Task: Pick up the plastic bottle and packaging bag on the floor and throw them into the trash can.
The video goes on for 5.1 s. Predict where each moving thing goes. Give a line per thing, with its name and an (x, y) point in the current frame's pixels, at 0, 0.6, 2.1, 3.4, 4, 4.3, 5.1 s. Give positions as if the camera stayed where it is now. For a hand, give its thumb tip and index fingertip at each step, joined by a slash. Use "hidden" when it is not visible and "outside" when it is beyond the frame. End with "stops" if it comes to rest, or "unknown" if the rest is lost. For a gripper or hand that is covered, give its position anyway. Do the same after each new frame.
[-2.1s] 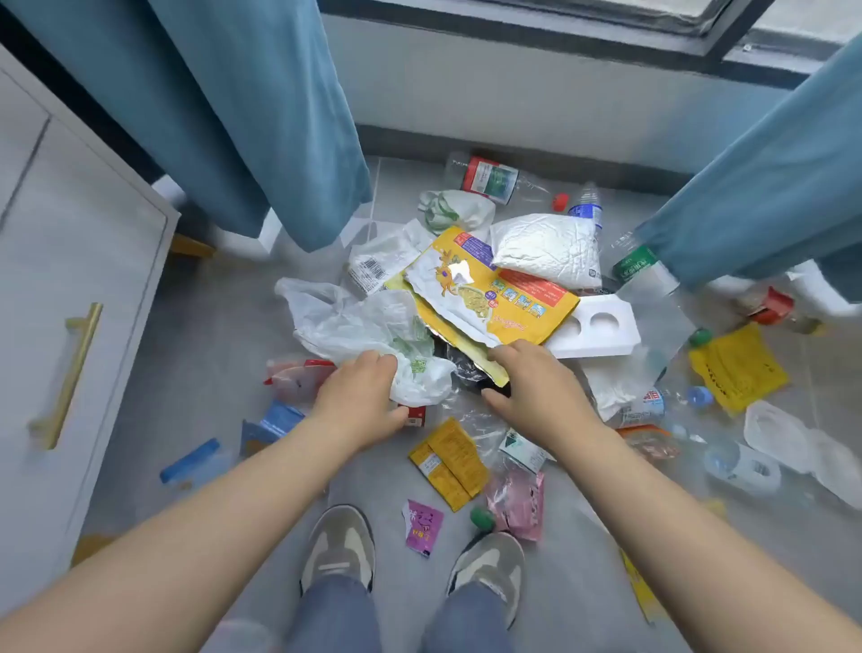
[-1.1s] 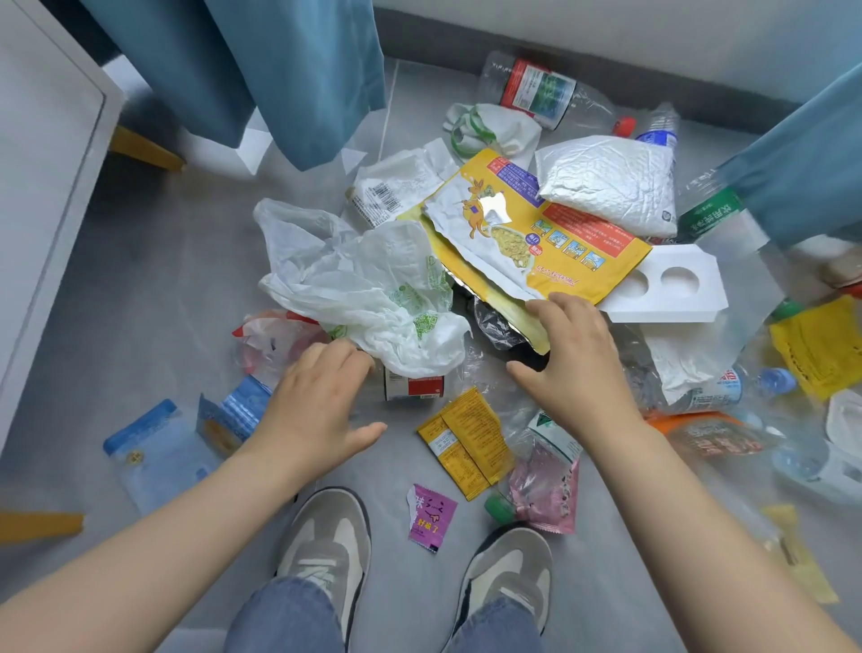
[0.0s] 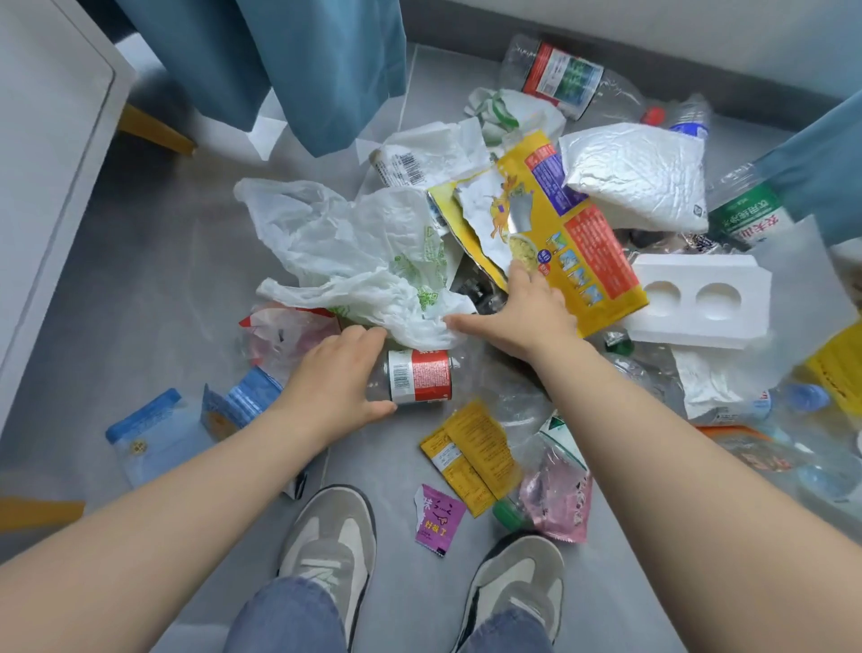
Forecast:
clear bottle with red label and red cap: (408, 376) (382, 382) hidden hidden hidden hidden hidden
white plastic bag and yellow packaging bundle: (455, 253) (434, 258) hidden hidden hidden hidden hidden
left hand: (400, 400)/(387, 332) (376, 413)/(365, 356) unknown
right hand: (445, 315)/(513, 258) (457, 287)/(482, 291) unknown

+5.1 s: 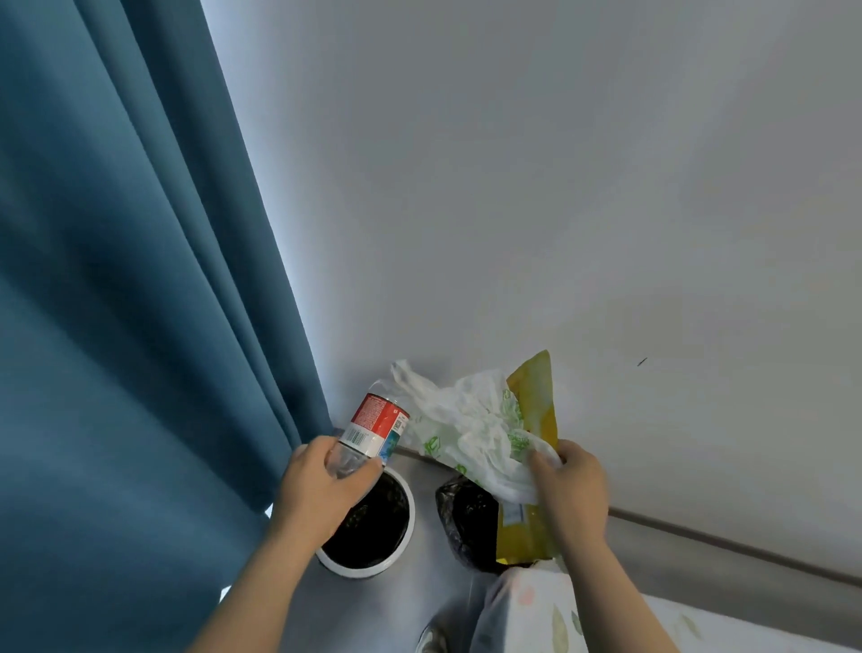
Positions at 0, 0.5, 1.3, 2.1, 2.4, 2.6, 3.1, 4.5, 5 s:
clear bottle with red label and red cap: (370, 431) (367, 479) (358, 519) (360, 526) stops
white plastic bag and yellow packaging bundle: (496, 442) (477, 453) (450, 483) (450, 505) (476, 495) (482, 498) (478, 494) (492, 510) (493, 505)
left hand: (380, 463)/(353, 454) (374, 474)/(350, 478) (365, 508)/(343, 516) (395, 536)/(375, 528) (463, 505)/(435, 479) (481, 511)/(456, 485) (487, 521)/(465, 496) (482, 493)/(476, 496) (488, 492)/(480, 498)
right hand: (536, 457)/(541, 473) (513, 452)/(517, 466) (477, 484)/(481, 493) (473, 503)/(475, 509) (494, 495)/(495, 501) (496, 499)/(499, 505) (500, 503)/(496, 504) (510, 500)/(536, 484) (512, 493)/(512, 500)

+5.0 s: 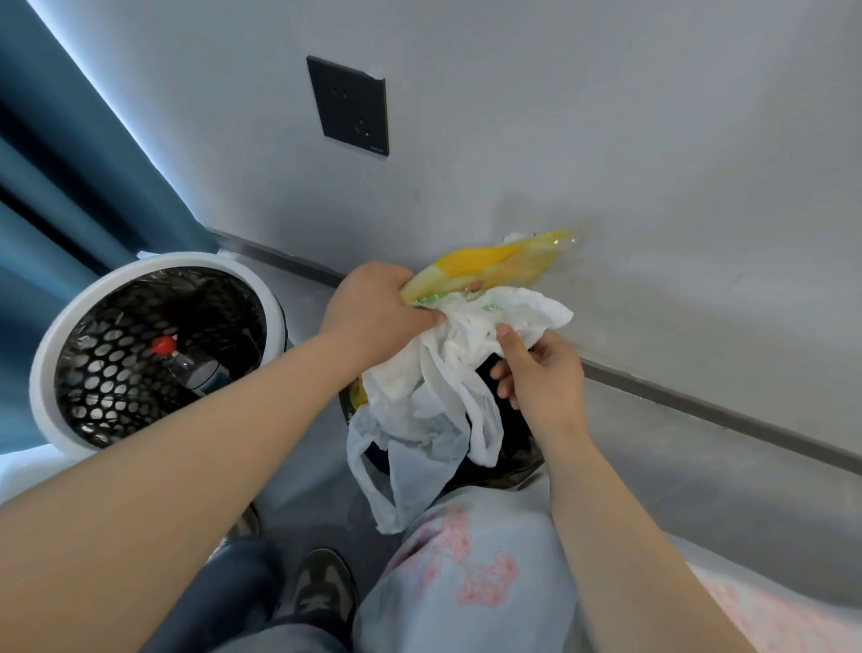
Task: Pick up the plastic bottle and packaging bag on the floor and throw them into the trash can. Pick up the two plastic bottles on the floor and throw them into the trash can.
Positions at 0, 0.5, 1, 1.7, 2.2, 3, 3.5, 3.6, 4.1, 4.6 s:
white plastic bag and yellow packaging bundle: (451, 347) (463, 311) (510, 265) (470, 322) (473, 332) (447, 384) stops
left hand: (439, 312)/(410, 320) (449, 287)/(444, 272) (445, 282)/(400, 297) (452, 326)/(410, 297) (451, 343)/(414, 317) (406, 391)/(379, 360) (363, 411)/(345, 359) (336, 427)/(317, 364) unknown
right hand: (504, 325)/(503, 344) (507, 286)/(521, 281) (573, 273)/(572, 252) (520, 326)/(525, 323) (497, 330)/(521, 320) (510, 392)/(501, 398) (496, 397)/(494, 363) (508, 408)/(501, 364) unknown

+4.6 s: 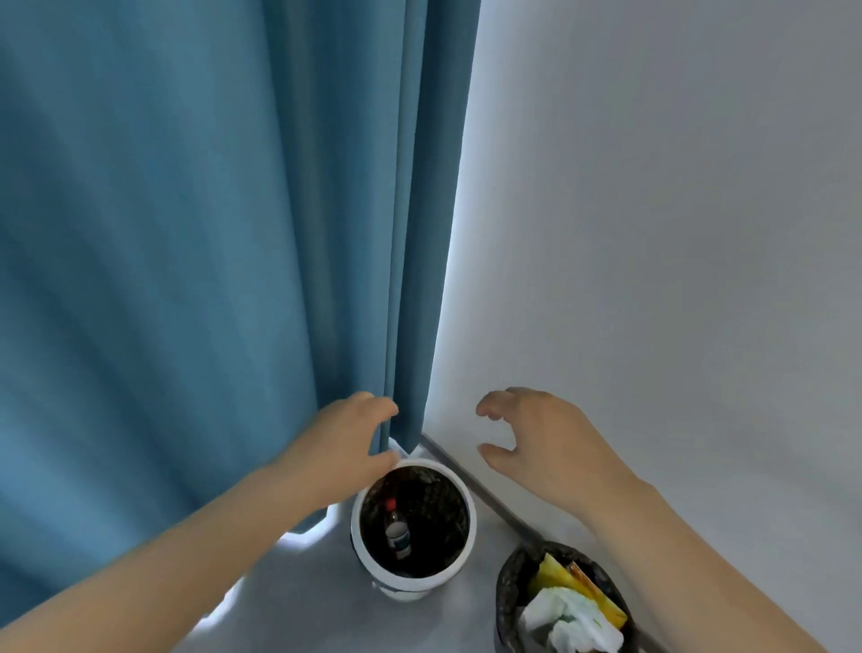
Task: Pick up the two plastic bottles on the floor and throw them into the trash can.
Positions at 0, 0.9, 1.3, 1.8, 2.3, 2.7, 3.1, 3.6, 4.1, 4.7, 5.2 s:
right hand: (475, 436)/(467, 400) outside unknown

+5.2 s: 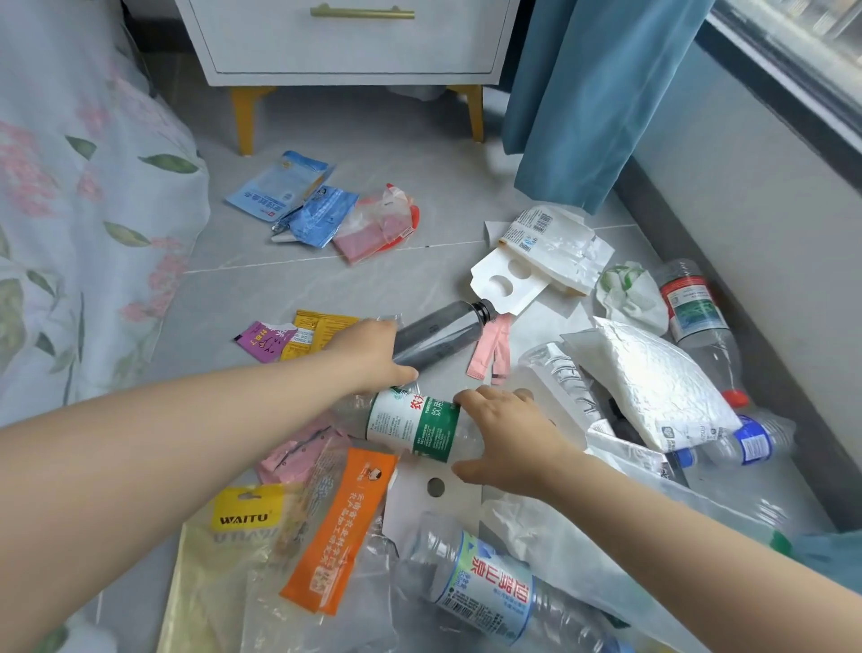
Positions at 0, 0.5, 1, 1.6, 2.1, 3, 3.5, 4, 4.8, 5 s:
dark translucent bottle with black cap: (434, 337) (417, 291) (451, 127) hidden hidden hidden hidden hidden hidden hidden
clear bottle with green-white label and green cap: (416, 424) (480, 417) (648, 176) hidden hidden hidden hidden hidden hidden hidden
left hand: (417, 367)/(394, 340) (409, 326)/(375, 315) (469, 184)/(428, 198) unknown
right hand: (450, 461)/(457, 402) (516, 471)/(532, 412) (623, 298)/(669, 260) unknown

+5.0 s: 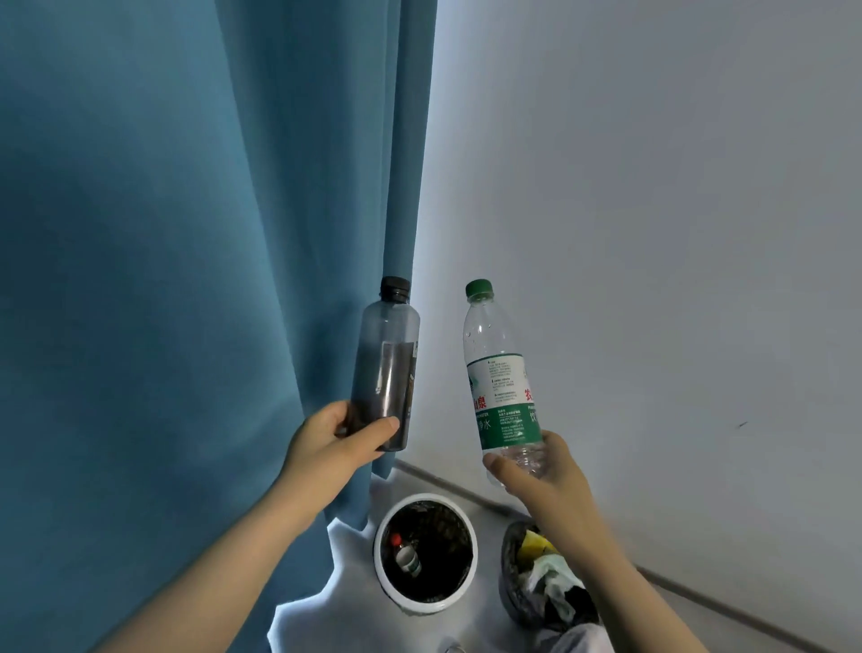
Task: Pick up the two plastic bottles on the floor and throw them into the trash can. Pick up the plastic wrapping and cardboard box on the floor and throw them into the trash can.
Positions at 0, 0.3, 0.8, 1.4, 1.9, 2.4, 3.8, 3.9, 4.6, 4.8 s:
dark translucent bottle with black cap: (385, 366) (403, 435) (421, 518) (432, 521) (432, 521) (432, 521) hidden hidden hidden hidden
clear bottle with green-white label and green cap: (500, 384) (496, 431) (507, 489) (497, 511) (455, 515) (416, 480) hidden hidden hidden hidden
left hand: (401, 425)/(393, 410) (426, 456)/(412, 466) (443, 496)/(428, 526) (431, 518)/(419, 521) (401, 540)/(386, 538) (378, 523)/(368, 519) outside outside unknown
right hand: (484, 456)/(509, 434) (498, 482)/(516, 470) (512, 510)/(529, 508) (499, 529)/(517, 523) (456, 523)/(468, 502) (443, 507)/(446, 495) outside outside outside outside

